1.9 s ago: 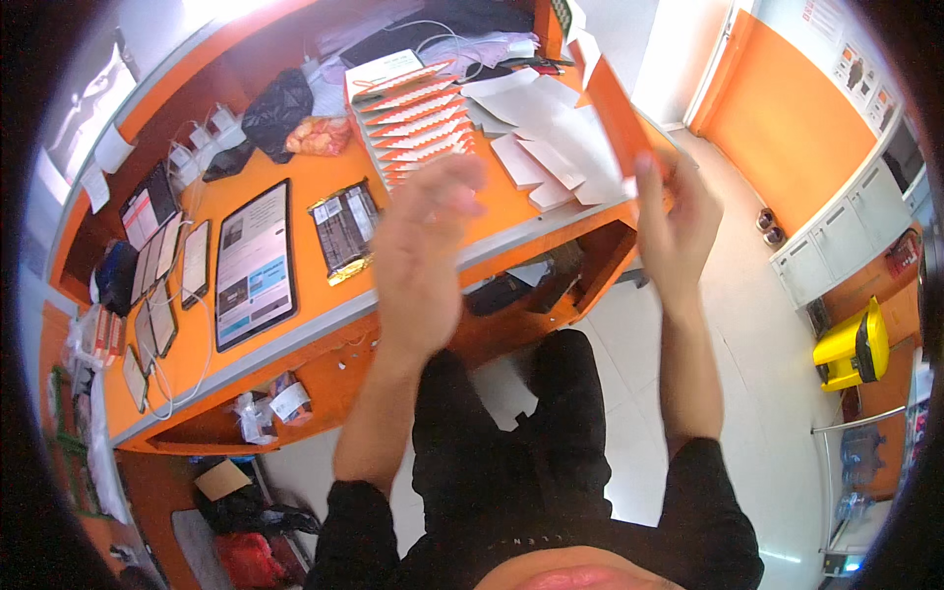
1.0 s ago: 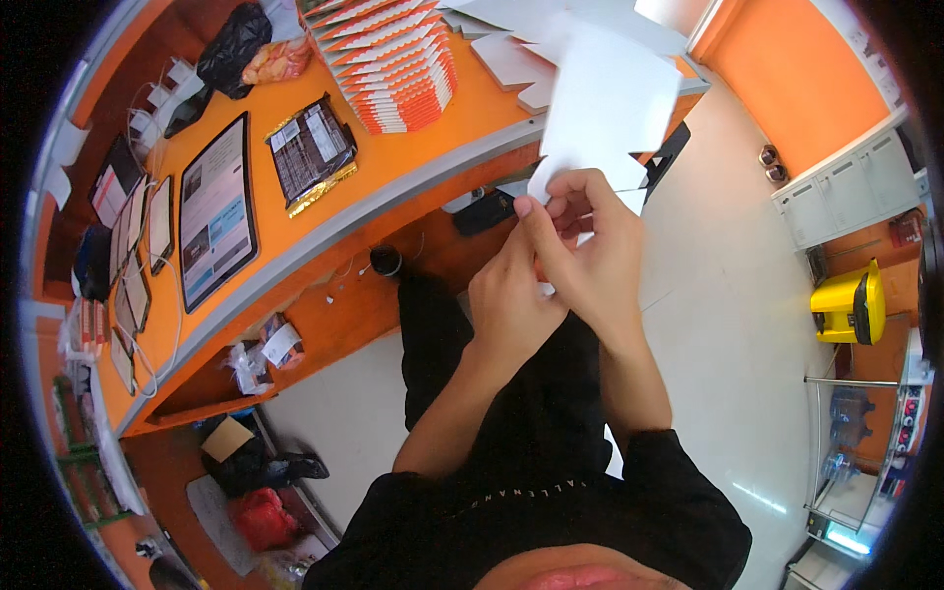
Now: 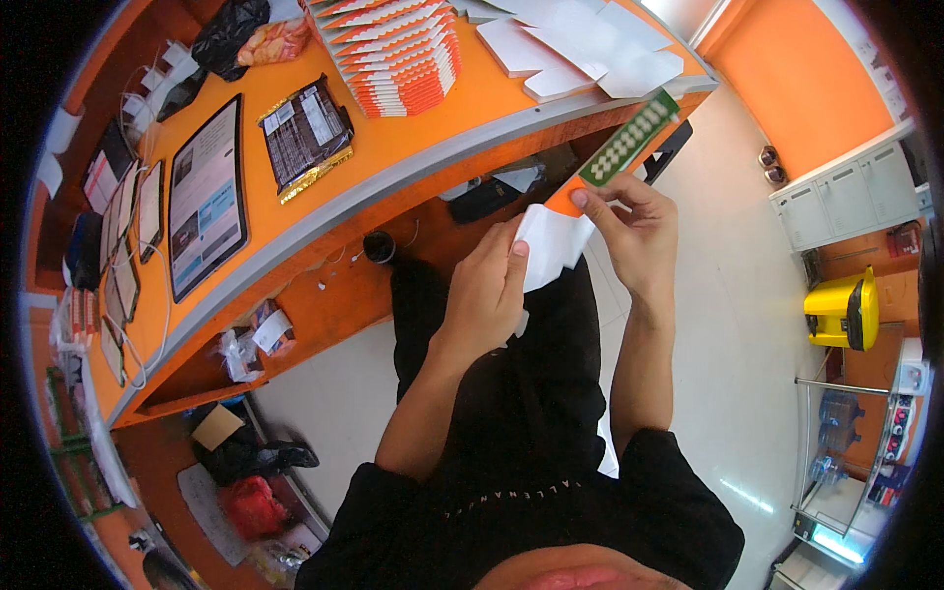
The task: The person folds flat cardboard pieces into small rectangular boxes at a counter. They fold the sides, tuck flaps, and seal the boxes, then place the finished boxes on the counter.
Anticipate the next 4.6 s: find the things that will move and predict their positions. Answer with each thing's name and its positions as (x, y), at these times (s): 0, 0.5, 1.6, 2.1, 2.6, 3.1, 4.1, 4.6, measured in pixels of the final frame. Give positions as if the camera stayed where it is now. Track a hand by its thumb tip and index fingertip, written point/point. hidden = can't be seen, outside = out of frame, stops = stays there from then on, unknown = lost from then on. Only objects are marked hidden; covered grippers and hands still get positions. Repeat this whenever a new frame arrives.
printed cardboard food box: (587, 192) (604, 261) (600, 286) (465, 324) (452, 275) (434, 282) (431, 322) (433, 341)
left hand: (525, 248)/(528, 221) (518, 246)/(511, 222) (520, 294)/(517, 259) (435, 287)/(424, 272) (477, 299)/(457, 265) (453, 281)/(442, 269) (476, 322)/(466, 292) (457, 329)/(448, 301)
right hand: (578, 194)/(583, 188) (565, 253)/(580, 224) (569, 265)/(591, 226) (530, 294)/(560, 256) (532, 291)/(516, 271) (526, 321)/(514, 297) (512, 317)/(512, 304) (509, 323)/(507, 308)

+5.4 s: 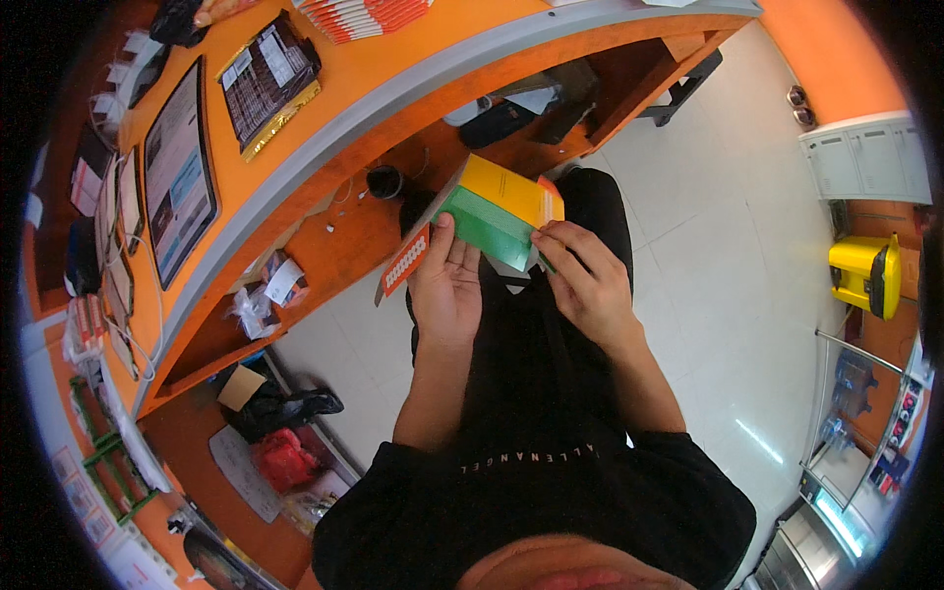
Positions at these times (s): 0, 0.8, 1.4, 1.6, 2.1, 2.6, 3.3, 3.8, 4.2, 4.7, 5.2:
printed cardboard food box: (475, 221) (480, 277) (520, 307) (528, 300) (531, 296) (531, 278) (516, 264) (535, 262) (540, 275) (530, 296) (524, 313)
left hand: (440, 220)/(439, 208) (485, 224)/(513, 188) (500, 216)/(499, 185) (499, 209)/(495, 179) (497, 232)/(488, 217) (498, 245)/(494, 231) (448, 227)/(437, 224) (526, 276)/(465, 225) (524, 235)/(484, 184) (493, 244)/(489, 222) (514, 257)/(509, 225)
right hand: (549, 265)/(537, 234) (568, 248)/(559, 236) (553, 201)/(559, 175) (533, 219)/(540, 191) (521, 238)/(535, 204) (523, 249)/(536, 213) (534, 290)/(539, 260) (566, 228)/(546, 179) (566, 247)/(526, 200) (547, 268)/(539, 219) (540, 260)/(536, 241)

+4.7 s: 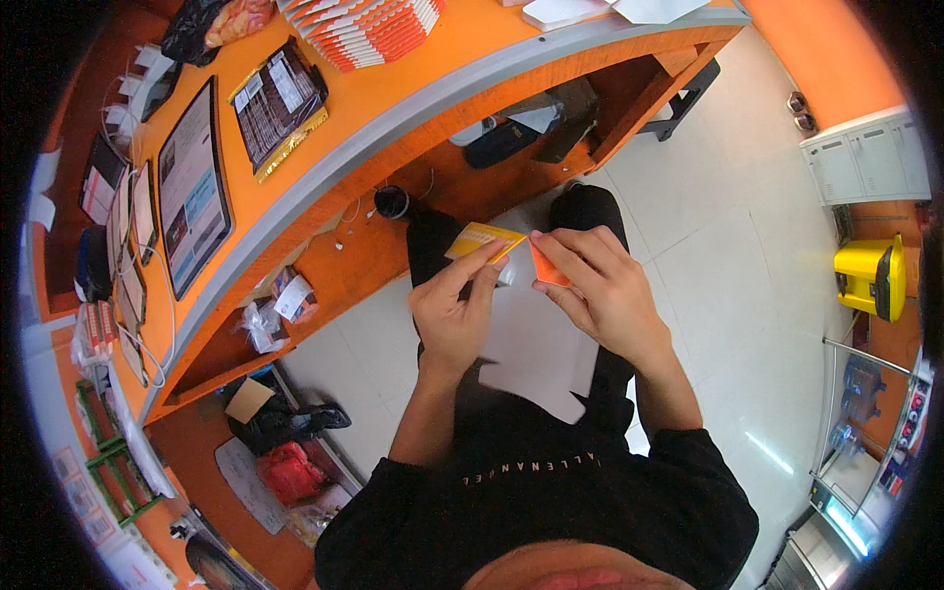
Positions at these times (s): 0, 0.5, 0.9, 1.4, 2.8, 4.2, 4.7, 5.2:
printed cardboard food box: (531, 313) (525, 329) (516, 316) (515, 317) (512, 296) (524, 274) (544, 283) (560, 281)
left hand: (495, 262)/(491, 242) (515, 275)/(510, 244) (516, 286)/(502, 253) (515, 291)/(502, 260) (515, 282)/(496, 250) (466, 229)/(479, 217) (489, 247)/(493, 227) (518, 268)/(518, 238)
right hand: (547, 285)/(539, 238) (540, 277)/(537, 260) (537, 286)/(531, 273) (536, 292)/(535, 281) (527, 299)/(527, 271) (657, 219)/(635, 180) (610, 241)/(569, 235) (598, 233)/(628, 206)

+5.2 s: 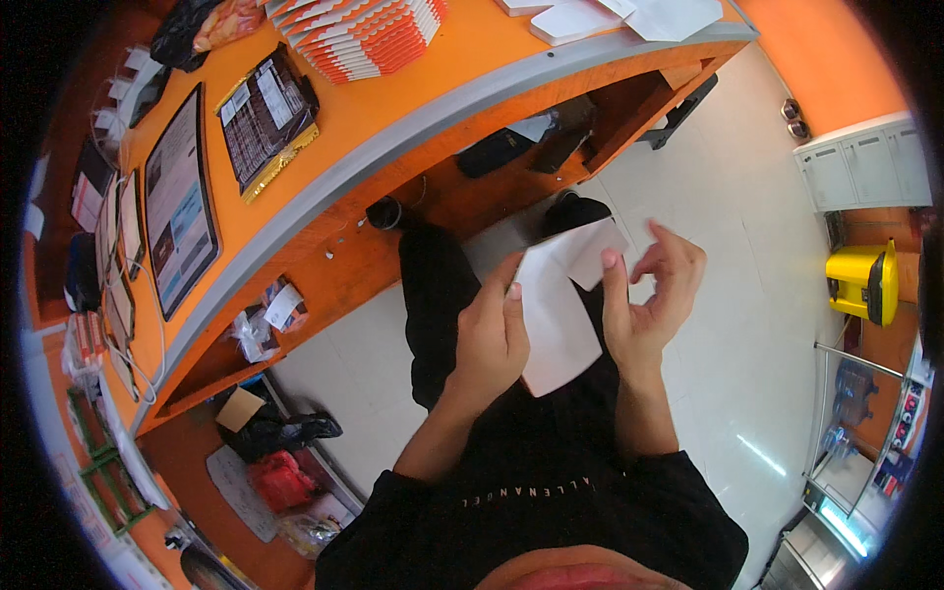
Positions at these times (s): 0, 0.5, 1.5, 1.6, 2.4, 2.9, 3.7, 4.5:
printed cardboard food box: (558, 302) (555, 316) (543, 334) (543, 334) (548, 315) (558, 299) (558, 319) (565, 291)
left hand: (516, 289)/(515, 258) (501, 301)/(508, 271) (509, 314)/(520, 285) (508, 315)/(520, 285) (505, 298)/(508, 269) (515, 303)/(509, 284) (524, 297)/(522, 288) (542, 318)/(539, 283)
right hand: (599, 255)/(629, 228) (547, 288)/(549, 238) (559, 294)/(554, 271) (559, 294)/(553, 269) (534, 297)/(641, 253) (531, 294)/(558, 267) (548, 307)/(542, 289) (549, 306)/(545, 277)

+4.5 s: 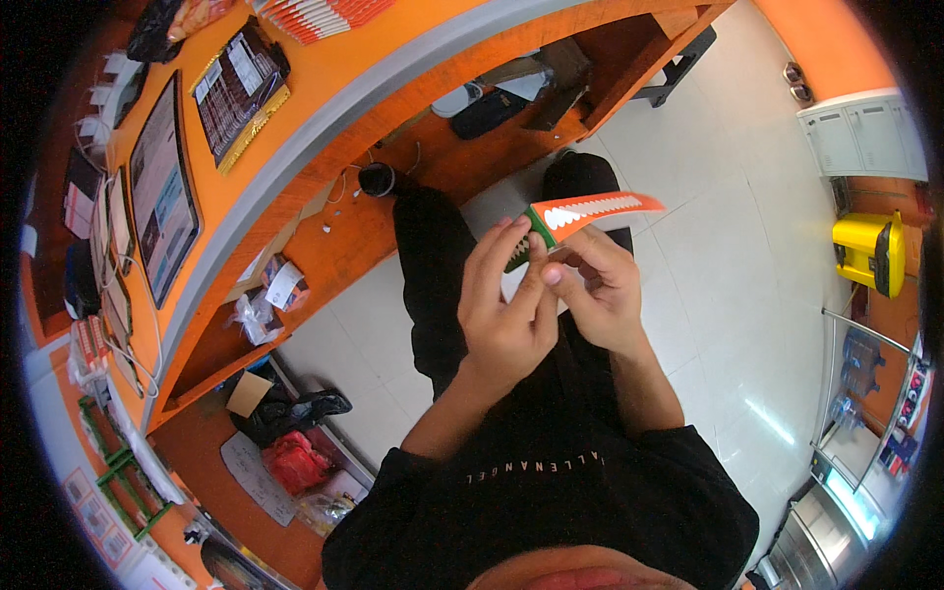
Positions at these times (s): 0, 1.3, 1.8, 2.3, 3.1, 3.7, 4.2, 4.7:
printed cardboard food box: (563, 243) (543, 312) (540, 308) (538, 303) (542, 290) (538, 290) (537, 284) (564, 293)
left hand: (541, 273)/(535, 236) (492, 239)/(493, 264) (500, 237)/(502, 252) (540, 250)/(528, 235) (538, 250)/(529, 234) (533, 246)/(523, 235) (532, 246)/(521, 234) (541, 257)/(536, 226)
right hand: (548, 261)/(542, 229) (566, 250)/(567, 244) (564, 235)/(569, 236) (579, 259)/(586, 231) (559, 259)/(560, 245) (549, 253)/(551, 242) (544, 250)/(548, 241) (567, 242)/(576, 220)

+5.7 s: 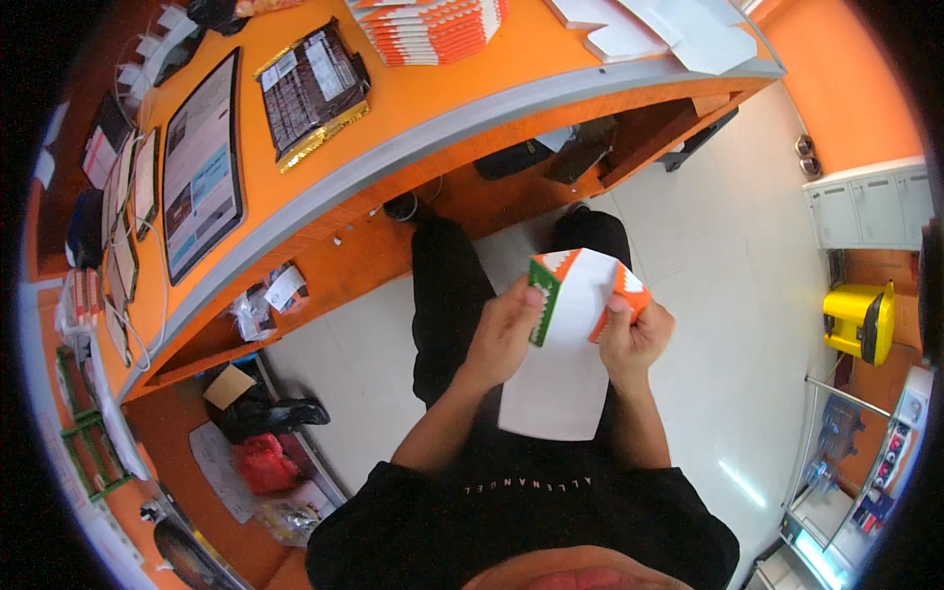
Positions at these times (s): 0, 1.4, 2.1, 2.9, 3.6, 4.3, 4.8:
printed cardboard food box: (569, 336) (629, 322) outside outside outside outside outside
flat white and orange cardboard blank: (661, 21) (661, 21) (661, 21) (661, 21) outside outside outside
left hand: (533, 287)/(552, 295) (642, 245)/(677, 143) outside outside outside unknown
right hand: (597, 295)/(604, 306) (702, 360)/(630, 252) unknown

